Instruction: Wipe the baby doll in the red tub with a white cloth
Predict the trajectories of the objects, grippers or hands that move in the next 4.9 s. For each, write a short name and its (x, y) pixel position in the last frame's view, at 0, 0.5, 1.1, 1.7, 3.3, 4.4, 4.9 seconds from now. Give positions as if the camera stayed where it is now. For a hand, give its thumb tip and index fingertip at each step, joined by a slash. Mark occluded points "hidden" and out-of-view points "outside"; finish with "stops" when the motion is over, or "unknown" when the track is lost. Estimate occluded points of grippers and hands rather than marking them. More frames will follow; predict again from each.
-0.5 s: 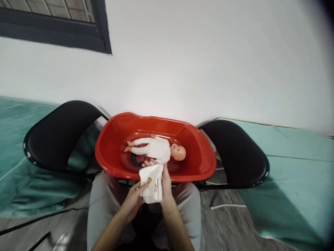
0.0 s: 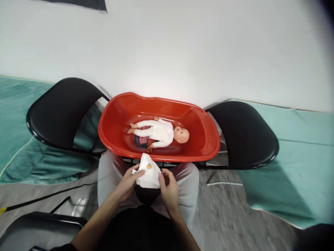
white cloth with orange patch: (148, 173) (152, 168) (150, 166) (153, 171) (145, 163) (148, 177) (150, 178)
left hand: (147, 169)/(148, 164) (154, 174)/(154, 163) (149, 165)/(151, 160) (151, 168)/(151, 160) unknown
right hand: (161, 175)/(162, 171) (155, 169)/(152, 163) (154, 177)/(150, 167) (161, 169)/(158, 169) (161, 177)/(158, 174) (156, 171)/(155, 172) (158, 168)/(157, 169)

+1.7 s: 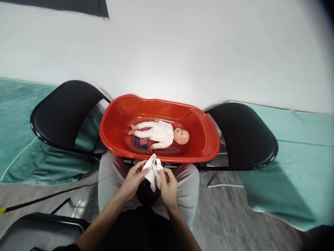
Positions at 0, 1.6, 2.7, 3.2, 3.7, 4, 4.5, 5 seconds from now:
white cloth with orange patch: (153, 172) (144, 164) (148, 177) (150, 178) (154, 179) (150, 173) (146, 167) (146, 165)
right hand: (161, 169)/(158, 169) (160, 177)/(157, 174) (156, 172)/(155, 172) (158, 168)/(157, 169) (164, 165)/(164, 165) (161, 174)/(161, 170) (151, 179)/(148, 181) (151, 181)/(148, 183)

